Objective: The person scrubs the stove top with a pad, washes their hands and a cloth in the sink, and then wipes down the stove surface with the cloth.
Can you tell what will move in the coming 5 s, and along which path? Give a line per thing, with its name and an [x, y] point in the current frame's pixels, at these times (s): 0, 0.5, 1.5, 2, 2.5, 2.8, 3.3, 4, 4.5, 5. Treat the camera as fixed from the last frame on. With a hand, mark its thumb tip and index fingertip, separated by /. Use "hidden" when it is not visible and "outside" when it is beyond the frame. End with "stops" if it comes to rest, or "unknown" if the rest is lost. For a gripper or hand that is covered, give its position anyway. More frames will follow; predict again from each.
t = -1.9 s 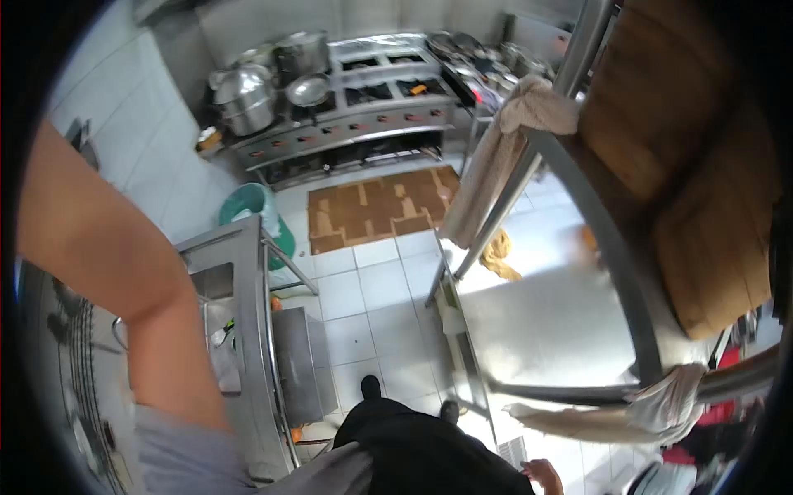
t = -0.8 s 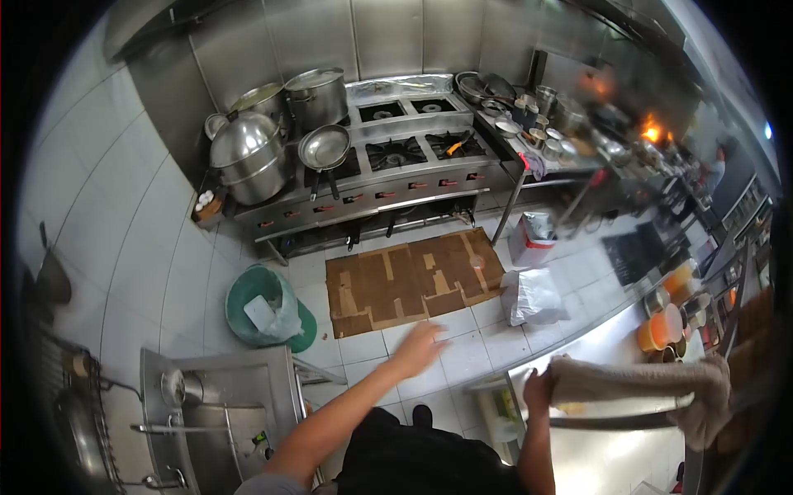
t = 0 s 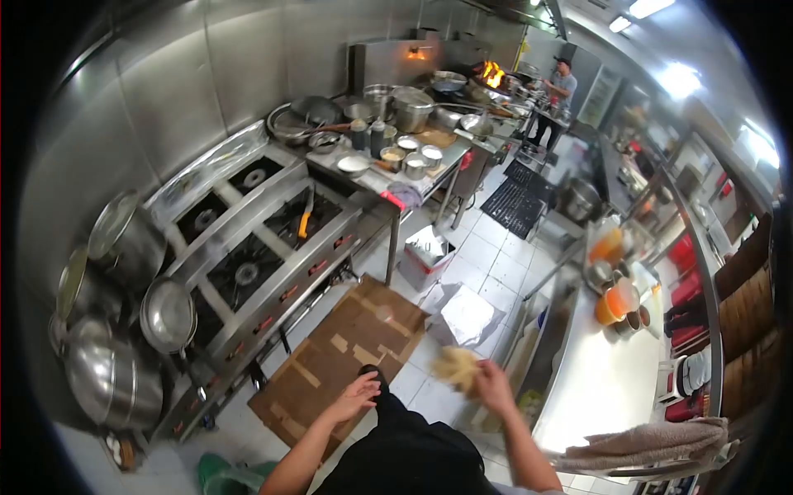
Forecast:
yellow cloth: [456, 369] [272, 257] hidden hidden hidden [282, 149] [206, 162] [208, 176] [209, 149] [254, 138]
left hand: [371, 389]/[372, 378] [270, 280]/[271, 276] unknown
right hand: [476, 375]/[476, 366] [290, 284]/[286, 276] unknown

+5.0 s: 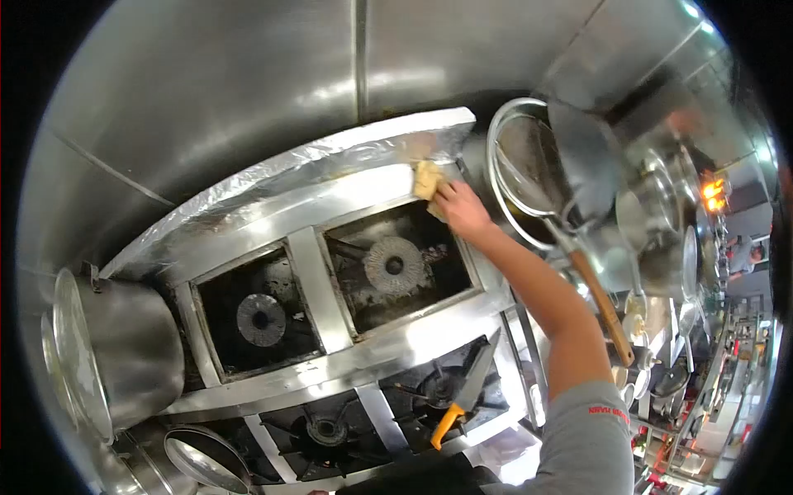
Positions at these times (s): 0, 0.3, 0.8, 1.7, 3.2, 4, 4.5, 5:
yellow cloth: [429, 183] [447, 236] [444, 290] [333, 288] [201, 394] [209, 339] [231, 369] [239, 260]
left hand: outside/[326, 492] outside/[325, 492] outside outside outside outside outside outside
right hand: [436, 208]/[438, 202] [458, 260]/[460, 256] [449, 313]/[451, 303] [346, 311]/[347, 301] [212, 385]/[202, 384] [218, 352]/[211, 339] [251, 372]/[250, 368] [262, 265]/[262, 260]

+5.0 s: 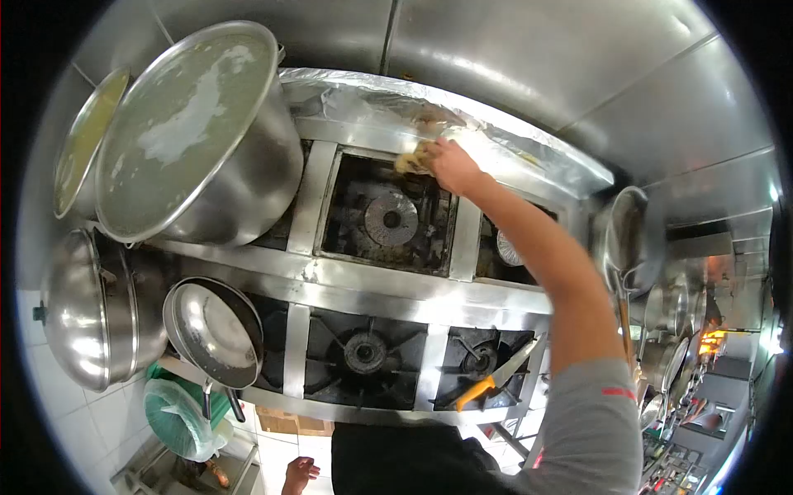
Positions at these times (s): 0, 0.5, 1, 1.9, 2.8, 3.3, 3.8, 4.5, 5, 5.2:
yellow cloth: [416, 160] [436, 257] [417, 235] [368, 156] [320, 192] [336, 280] [477, 315] outside outside outside
left hand: [310, 461]/[312, 461] [320, 459]/[323, 460] [303, 456]/[305, 458] [304, 456]/[308, 456] [314, 469]/[318, 469] [288, 463]/[291, 464] outside outside outside outside
right hand: [438, 177]/[437, 174] [450, 257]/[453, 247] [424, 227]/[416, 233] [384, 174]/[378, 164] [337, 196]/[336, 180] [349, 296]/[342, 289] [480, 315]/[485, 314] outside outside outside

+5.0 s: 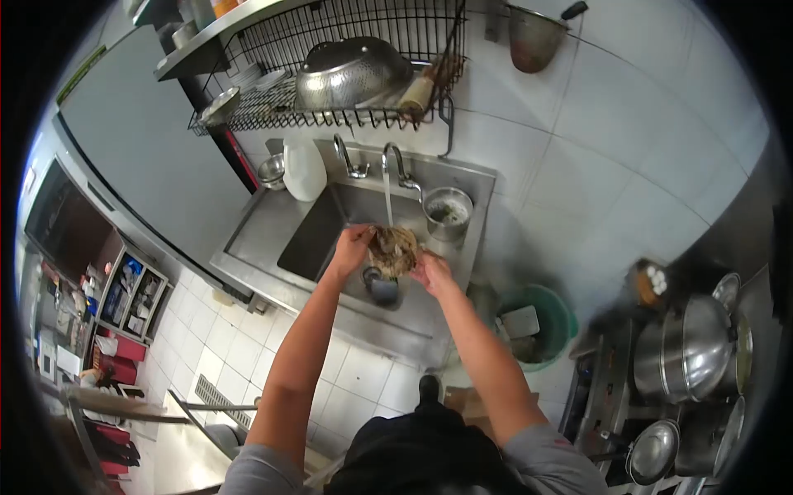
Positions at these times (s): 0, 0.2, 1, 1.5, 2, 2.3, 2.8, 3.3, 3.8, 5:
yellow cloth: [393, 251] [387, 236] [387, 242] [391, 232] [378, 261] [385, 238] [389, 245] [380, 220] [391, 230] hidden
left hand: [369, 228]/[371, 229] [377, 210]/[378, 211] [397, 230]/[405, 232] [381, 226]/[384, 235] [408, 237]/[413, 235] [388, 209]/[393, 216] [403, 232]/[410, 231] [381, 202]/[388, 200] [385, 236]/[395, 225] [396, 226]/[400, 225]
right hand: [418, 251]/[413, 247] [408, 241]/[413, 237] [376, 210]/[380, 213] [405, 210]/[408, 215] [379, 234]/[389, 232] [386, 240]/[402, 238] [390, 222]/[395, 221] [387, 206]/[396, 204] [406, 221]/[395, 224] [404, 221]/[401, 218]

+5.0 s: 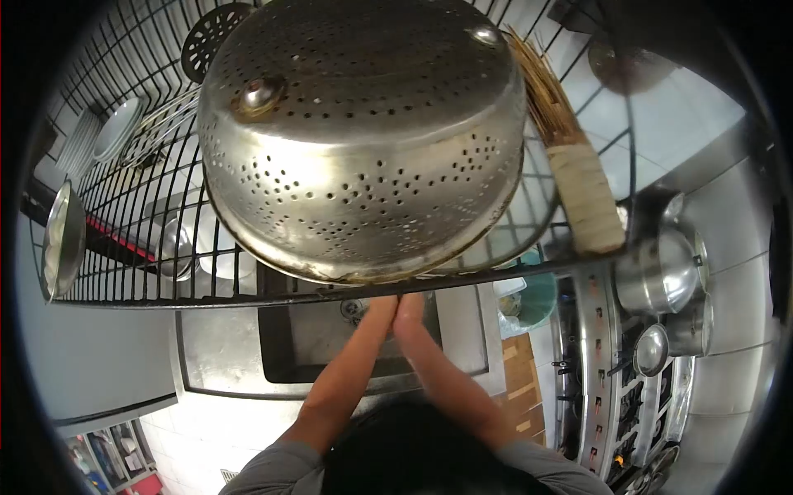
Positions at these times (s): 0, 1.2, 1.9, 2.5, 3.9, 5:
yellow cloth: hidden [328, 362] [525, 359] [605, 431] [681, 363] [657, 441]
left hand: [387, 265]/[387, 259] [308, 338]/[320, 351] [528, 327]/[522, 326] [610, 435]/[619, 430] [597, 386]/[591, 383] [618, 394]/[613, 390]
right hand: [418, 271]/[404, 264] [391, 218]/[395, 213] [538, 380]/[529, 365] [594, 433]/[591, 428] [677, 369]/[681, 364] [654, 445]/[655, 443]

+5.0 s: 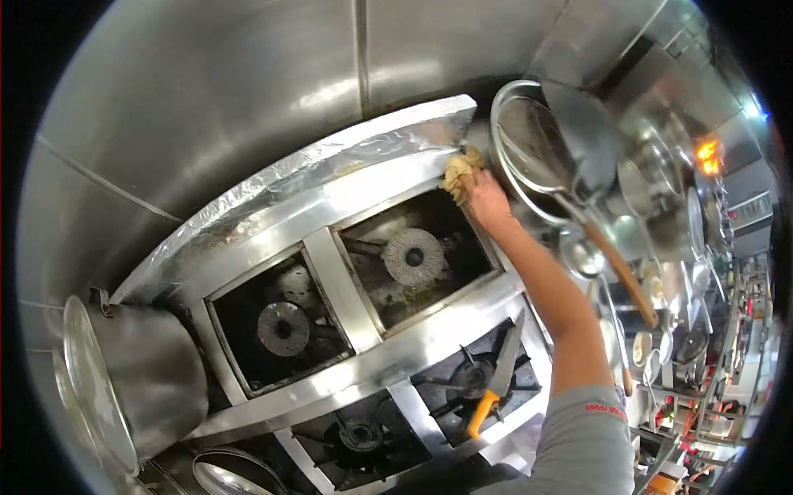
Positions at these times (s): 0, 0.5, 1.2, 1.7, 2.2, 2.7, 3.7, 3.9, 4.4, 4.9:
yellow cloth: [461, 173] [358, 362] [502, 316] [512, 284] [382, 462] outside outside outside outside outside
knife with orange handle: [498, 382] [498, 382] [498, 382] [498, 382] [498, 382] [499, 373] outside outside hidden hidden
left hand: [333, 465]/[330, 460] [343, 480]/[339, 473] outside outside [363, 465]/[367, 448] outside/[399, 492] outside outside outside outside
right hand: [472, 191]/[466, 180] [365, 374]/[364, 362] [515, 324]/[518, 322] [518, 308]/[519, 286] [417, 466]/[426, 451] [468, 416]/[485, 410] outside outside unknown

